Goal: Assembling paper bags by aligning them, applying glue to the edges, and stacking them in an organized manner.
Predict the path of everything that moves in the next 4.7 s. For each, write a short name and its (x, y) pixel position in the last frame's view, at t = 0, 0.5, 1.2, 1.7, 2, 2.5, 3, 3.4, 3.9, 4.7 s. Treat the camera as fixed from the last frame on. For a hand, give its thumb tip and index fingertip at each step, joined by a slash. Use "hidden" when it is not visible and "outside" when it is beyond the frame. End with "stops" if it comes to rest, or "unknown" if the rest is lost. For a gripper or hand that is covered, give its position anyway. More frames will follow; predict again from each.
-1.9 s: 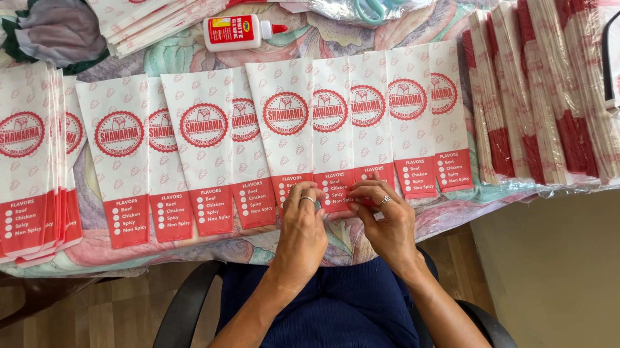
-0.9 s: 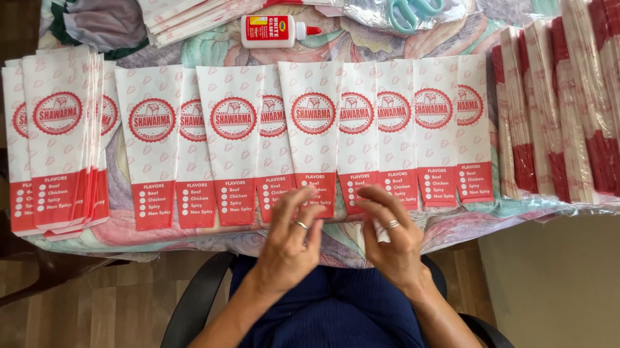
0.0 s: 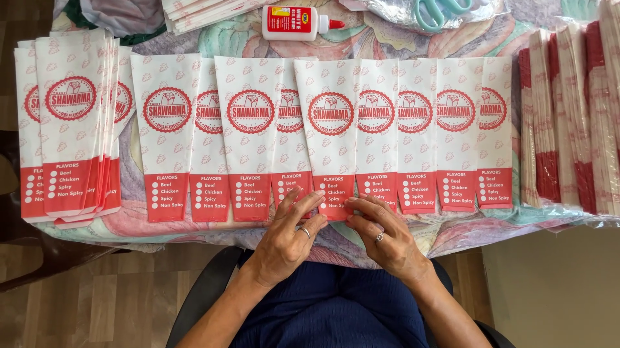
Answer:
red and white shawarma paper bag: (331, 136) (334, 135) (333, 134) (333, 135) (334, 134) (332, 136) (332, 136) (335, 136) (335, 121) (334, 121)
left hand: (325, 219)/(327, 216) (324, 212)/(322, 208) (320, 209)/(312, 205) (325, 205)/(324, 195) (320, 207)/(324, 196) (319, 209)/(320, 201) (333, 207)/(320, 198) (309, 209)/(320, 195) (281, 213)/(289, 202) (282, 218)/(279, 218)
right hand: (350, 216)/(345, 220) (351, 214)/(351, 212) (343, 205)/(347, 203) (349, 204)/(344, 201) (333, 204)/(345, 202) (336, 240)/(335, 231) (370, 235)/(350, 231) (374, 223)/(354, 217) (345, 204)/(331, 197) (307, 214)/(307, 215)

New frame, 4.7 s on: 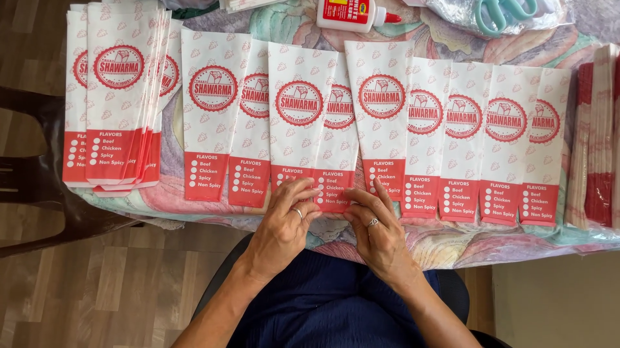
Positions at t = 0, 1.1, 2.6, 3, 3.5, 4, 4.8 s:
left hand: (320, 210)/(316, 209) (327, 199)/(318, 187) (275, 203)/(271, 206) (285, 201)/(269, 194) (271, 195)/(267, 191) (237, 206)/(235, 194) (236, 211)/(239, 206)
right hand: (348, 208)/(347, 210) (343, 205)/(346, 196) (295, 204)/(299, 206) (294, 205)/(303, 209) (293, 203)/(299, 200) (319, 200)/(307, 191) (259, 213)/(261, 213)

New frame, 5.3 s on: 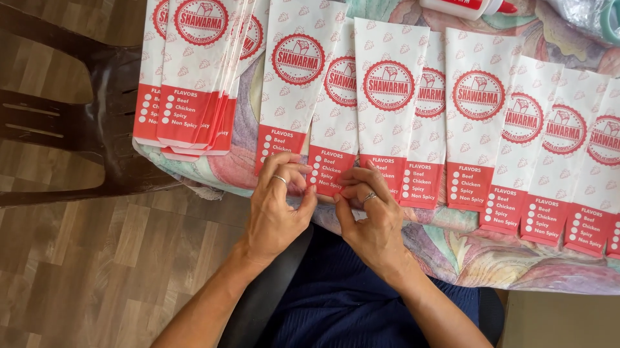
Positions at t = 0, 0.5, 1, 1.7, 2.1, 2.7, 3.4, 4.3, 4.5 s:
red and white shawarma paper bag: (294, 82) (294, 82) (294, 82) (294, 82) (297, 93) (299, 93) (297, 90) (302, 95) (346, 103)
left hand: (312, 183)/(303, 190) (306, 179)/(302, 175) (314, 180)/(306, 169) (253, 181)/(254, 162) (261, 184)/(263, 173) (262, 174)/(255, 178) (267, 165)/(243, 156) (257, 161)/(249, 151) (271, 148)/(266, 141)
right hand: (335, 190)/(344, 196) (336, 193)/(342, 192) (336, 193)/(343, 190) (342, 196)/(323, 186) (287, 190)/(282, 184) (286, 181)/(291, 186) (273, 174)/(288, 172) (312, 186)/(308, 179) (359, 204)/(348, 185)

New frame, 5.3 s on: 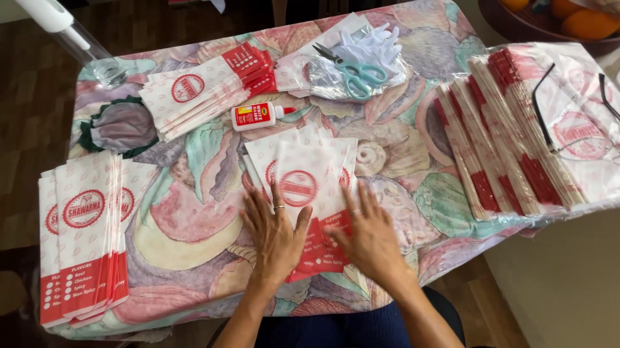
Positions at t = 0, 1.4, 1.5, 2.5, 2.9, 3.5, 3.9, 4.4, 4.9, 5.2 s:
stack of shawarma paper bags: (304, 201) (272, 191) (273, 190) (290, 199) (290, 192) (301, 194) (301, 199) (297, 196) stops
left hand: (310, 204)/(272, 181) (278, 195)/(268, 208) (275, 197)/(264, 214) (242, 213)/(190, 190) (259, 206)/(224, 176) (263, 210)/(230, 178) (260, 210)/(229, 180) (262, 209)/(233, 183) stops
right hand: (320, 228)/(341, 183) (320, 186)/(308, 177) (328, 177)/(324, 172) (345, 197)/(362, 159) (355, 184)/(358, 174) (373, 174)/(382, 150) (386, 197)/(395, 170) (382, 208)/(383, 160) (374, 191)/(374, 188) (378, 191)/(380, 188)

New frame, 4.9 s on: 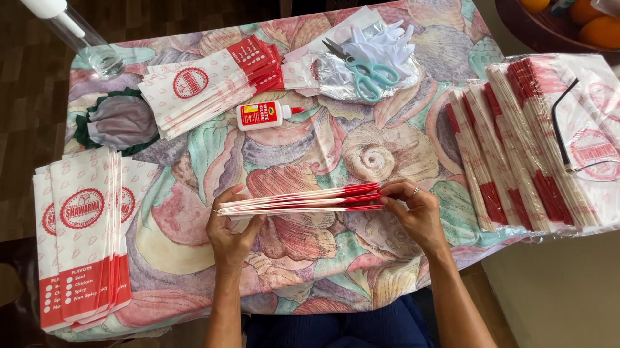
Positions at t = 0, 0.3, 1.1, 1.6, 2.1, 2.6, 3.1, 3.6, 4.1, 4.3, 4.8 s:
stack of shawarma paper bags: (301, 201) (301, 200) (302, 206) (301, 204) (301, 204) (300, 211) (304, 217) (302, 218) (302, 214) (304, 214) (291, 200)
left hand: (266, 213)/(238, 186) (265, 212)/(237, 187) (266, 215)/(237, 188) (264, 214)/(234, 186) (263, 214)/(233, 187) (262, 223)/(238, 200) (261, 226)/(241, 203) (260, 225)/(240, 201) (263, 224)/(238, 198) (262, 224)/(238, 198) (253, 207)/(208, 176)
right hand: (381, 199)/(381, 195) (385, 198)/(386, 195) (388, 215)/(392, 190) (391, 203)/(387, 194) (387, 202)/(385, 188) (368, 222)/(381, 177) (389, 212)/(388, 211) (401, 211)/(399, 182) (361, 236)/(391, 182) (372, 227)/(381, 190) (356, 197)/(363, 162)

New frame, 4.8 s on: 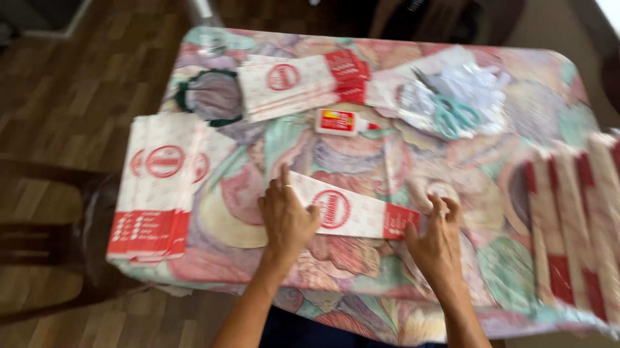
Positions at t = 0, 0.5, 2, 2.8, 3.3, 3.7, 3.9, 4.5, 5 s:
stack of shawarma paper bags: (349, 210) (325, 206) (325, 206) (325, 206) (341, 211) (344, 209) (345, 213) (358, 227) (369, 252)
left hand: (311, 206)/(284, 166) (202, 102)/(185, 72) (206, 102)/(209, 99) (201, 91)/(202, 95) (253, 127)/(258, 102) (302, 198)/(314, 165) (294, 206)/(284, 163) (319, 230)/(313, 197) (308, 248)/(291, 194)
right hand: (413, 226)/(429, 194) (232, 119)/(233, 95) (230, 112)/(233, 111) (241, 129)/(238, 131) (393, 220)/(388, 196) (394, 221)/(393, 204) (394, 224)/(393, 212) (407, 246)/(431, 205) (461, 269)/(461, 266)

